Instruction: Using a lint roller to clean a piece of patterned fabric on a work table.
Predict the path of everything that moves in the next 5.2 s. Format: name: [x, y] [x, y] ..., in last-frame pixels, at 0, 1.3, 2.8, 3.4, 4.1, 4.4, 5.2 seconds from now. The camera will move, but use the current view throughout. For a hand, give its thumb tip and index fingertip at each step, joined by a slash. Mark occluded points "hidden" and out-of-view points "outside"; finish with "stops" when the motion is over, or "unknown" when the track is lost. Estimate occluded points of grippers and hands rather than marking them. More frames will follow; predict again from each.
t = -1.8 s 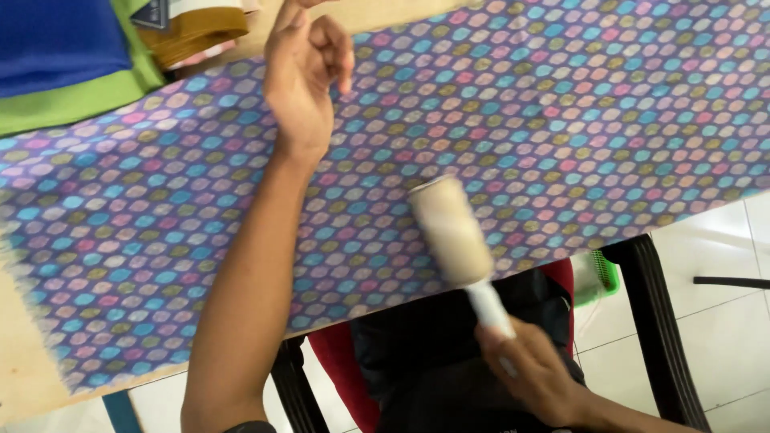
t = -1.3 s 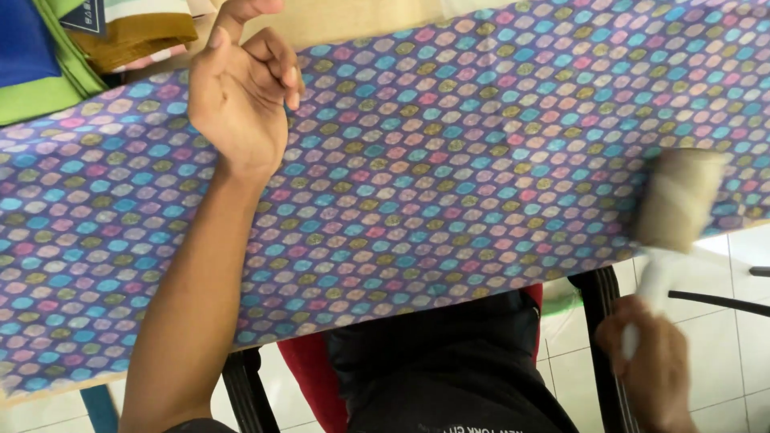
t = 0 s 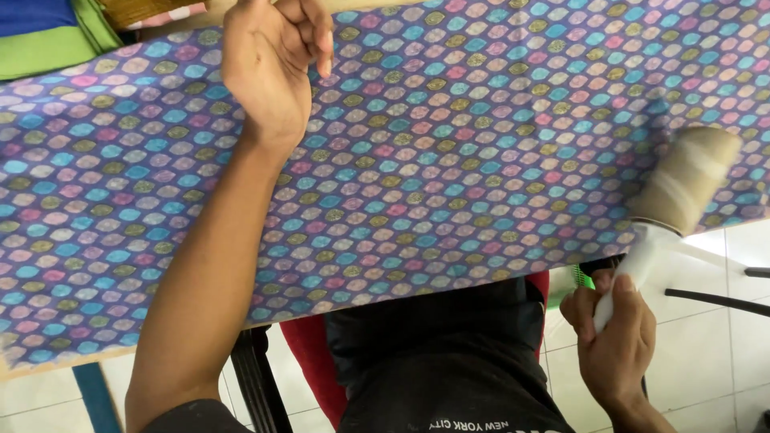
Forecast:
lint roller with white handle: [671, 207] [226, 272] [167, 253] [150, 282] [172, 268] [183, 283] outside
left hand: [260, 2]/[317, 1] [237, 354]/[214, 361] [191, 328]/[161, 338] [189, 357]/[153, 356] [186, 345]/[159, 346] [184, 362]/[163, 369] [33, 397]/outside
right hand: [622, 279]/[592, 293] [509, 186]/[528, 210] [513, 191]/[524, 210] [513, 191]/[524, 209] [514, 191]/[524, 209] [515, 188]/[527, 205] [518, 183]/[538, 215]

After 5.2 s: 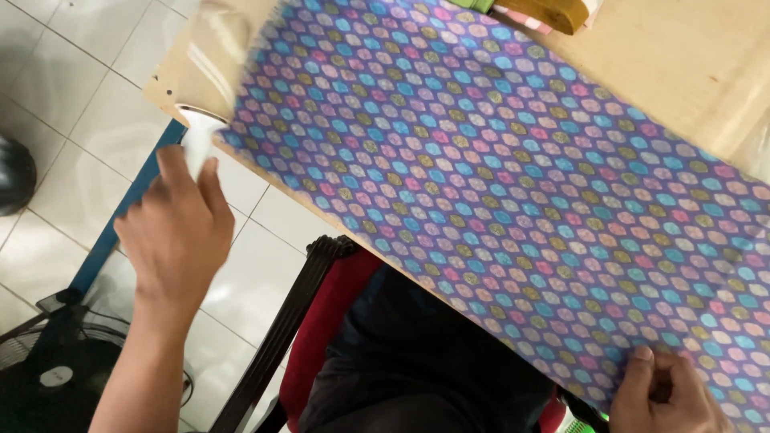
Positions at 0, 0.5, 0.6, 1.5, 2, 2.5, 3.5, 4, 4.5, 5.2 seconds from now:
lint roller with white handle: [211, 87] [258, 117] [283, 136] [272, 147] [261, 149] [291, 159] [528, 352] [593, 397] [526, 373] [599, 386]
left hand: [218, 164]/[185, 158] [245, 192]/[216, 180] [254, 197]/[230, 190] [263, 209]/[236, 203] [240, 203]/[216, 198] [286, 224]/[262, 223] [467, 347]/[463, 343] [474, 199]/[458, 210] stops
right hand: [644, 342]/[639, 381] [644, 348]/[641, 374] [644, 348]/[638, 373] [653, 352]/[646, 374] [654, 352]/[644, 380] [670, 384]/[655, 411] [495, 402]/[481, 389] [548, 416]/[531, 428] [501, 407]/[487, 411] [540, 406]/[524, 407]

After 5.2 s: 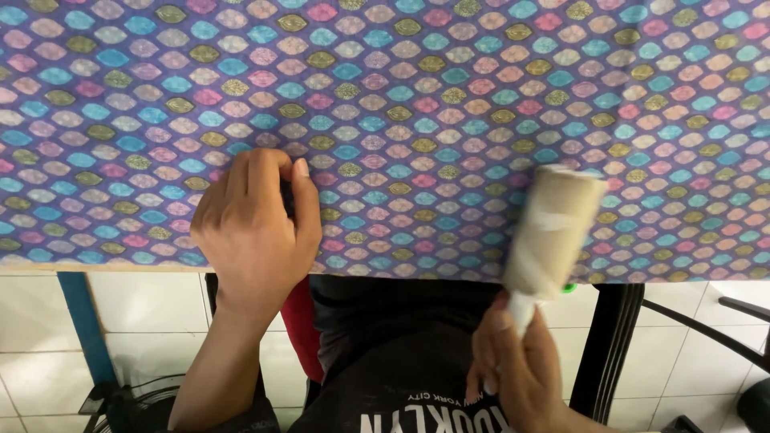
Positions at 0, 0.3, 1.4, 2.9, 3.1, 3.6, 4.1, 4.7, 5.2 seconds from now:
lint roller with white handle: [543, 262] [574, 254] [657, 260] outside [671, 279] outside outside [714, 312] [678, 291]
left hand: [293, 159]/[287, 177] [293, 157]/[288, 175] [300, 155]/[297, 182] [298, 157]/[291, 193] [300, 159]/[288, 188] [440, 174]/[422, 203] [439, 180]/[425, 204] [455, 178]/[441, 190] [458, 180]/[444, 189]
right hand: [493, 315]/[481, 319] [541, 303]/[513, 307] [599, 319]/[570, 324] [756, 297]/[721, 322] [682, 335]/[676, 330] [761, 320]/[752, 333] outside/[755, 349] [738, 330]/[729, 342] [681, 322]/[689, 337]

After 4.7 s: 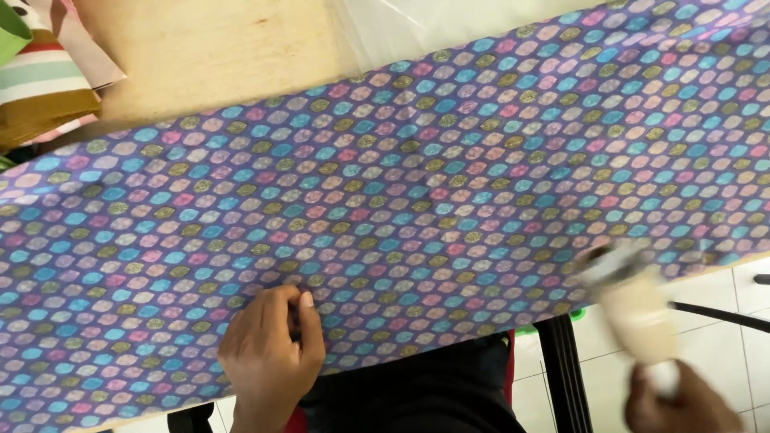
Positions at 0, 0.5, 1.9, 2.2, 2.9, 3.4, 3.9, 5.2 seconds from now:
lint roller with white handle: [640, 327] [595, 316] [569, 297] [685, 245] [549, 275] [461, 196] [489, 118] [594, 107]
left hand: [302, 293]/[301, 303] [300, 296]/[299, 303] [297, 294]/[297, 311] [296, 291]/[297, 311] [291, 302]/[290, 312] [281, 322]/[287, 331] [273, 330]/[278, 337] [237, 143]/[229, 164]
right hand: [663, 341]/[667, 355] [606, 348]/[621, 360] [609, 335]/[627, 338] [672, 313]/[678, 339] [585, 320]/[602, 331] [500, 257]/[535, 262] [508, 192]/[528, 204] [587, 207]/[599, 195]

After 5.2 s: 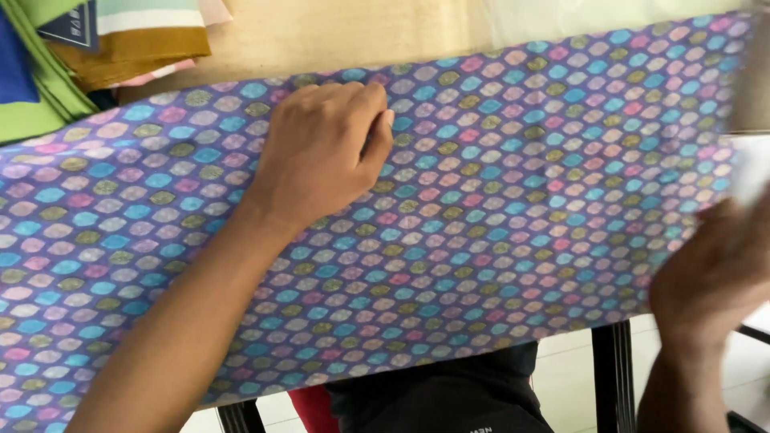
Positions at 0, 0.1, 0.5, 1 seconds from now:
lint roller with white handle: [754, 108] [623, 142] [686, 107] [630, 123]
right hand: [722, 208]/[743, 197] [626, 236]/[657, 203] [663, 207]/[698, 177] [630, 218]/[659, 182]

